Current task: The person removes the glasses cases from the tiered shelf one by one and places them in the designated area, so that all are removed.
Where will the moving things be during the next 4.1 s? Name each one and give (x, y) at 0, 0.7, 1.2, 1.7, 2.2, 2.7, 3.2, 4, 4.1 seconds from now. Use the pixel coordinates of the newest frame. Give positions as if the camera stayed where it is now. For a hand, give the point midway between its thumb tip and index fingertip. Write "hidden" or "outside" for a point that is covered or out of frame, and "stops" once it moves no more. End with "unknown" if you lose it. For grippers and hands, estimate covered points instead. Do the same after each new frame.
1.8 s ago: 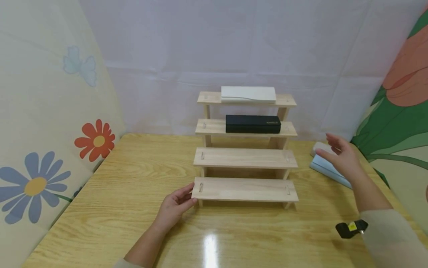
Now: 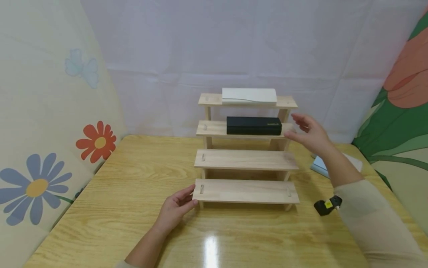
black glasses case: (254, 126) (254, 126) (255, 125) (254, 126) (253, 126) (253, 126) (257, 127) (270, 126) (273, 127)
right hand: (273, 123) (261, 121) (253, 123) (248, 124) (245, 125) (245, 126) (249, 126) (261, 126) (264, 127)

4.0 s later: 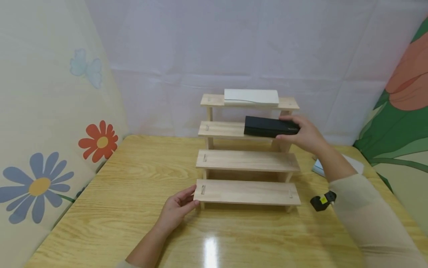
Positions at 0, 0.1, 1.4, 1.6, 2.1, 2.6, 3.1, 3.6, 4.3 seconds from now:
black glasses case: (272, 127) (275, 128) (305, 130) (310, 131) (324, 134) (334, 142) (341, 154) (343, 162) (342, 172)
right hand: (263, 128) (266, 128) (294, 130) (300, 131) (313, 135) (325, 142) (331, 154) (333, 163) (332, 174)

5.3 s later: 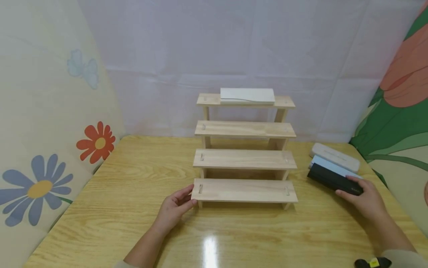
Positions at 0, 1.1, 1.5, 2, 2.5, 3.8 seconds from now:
right hand: (326, 181) (322, 186) (321, 188) (322, 186) (323, 185) (326, 165)

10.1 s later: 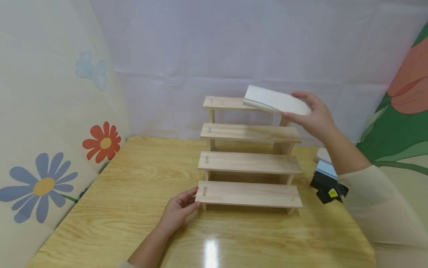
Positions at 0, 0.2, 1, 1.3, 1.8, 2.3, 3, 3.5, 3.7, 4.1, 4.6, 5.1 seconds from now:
white glasses case: (278, 101) (285, 104) (308, 115) (316, 121) (331, 135) (340, 154) (348, 175) (346, 187) (346, 191) (344, 197) (343, 201) (341, 204)
right hand: (272, 103) (279, 106) (302, 117) (310, 122) (325, 137) (334, 156) (342, 178) (339, 189) (339, 192) (338, 198) (336, 200) (334, 203)

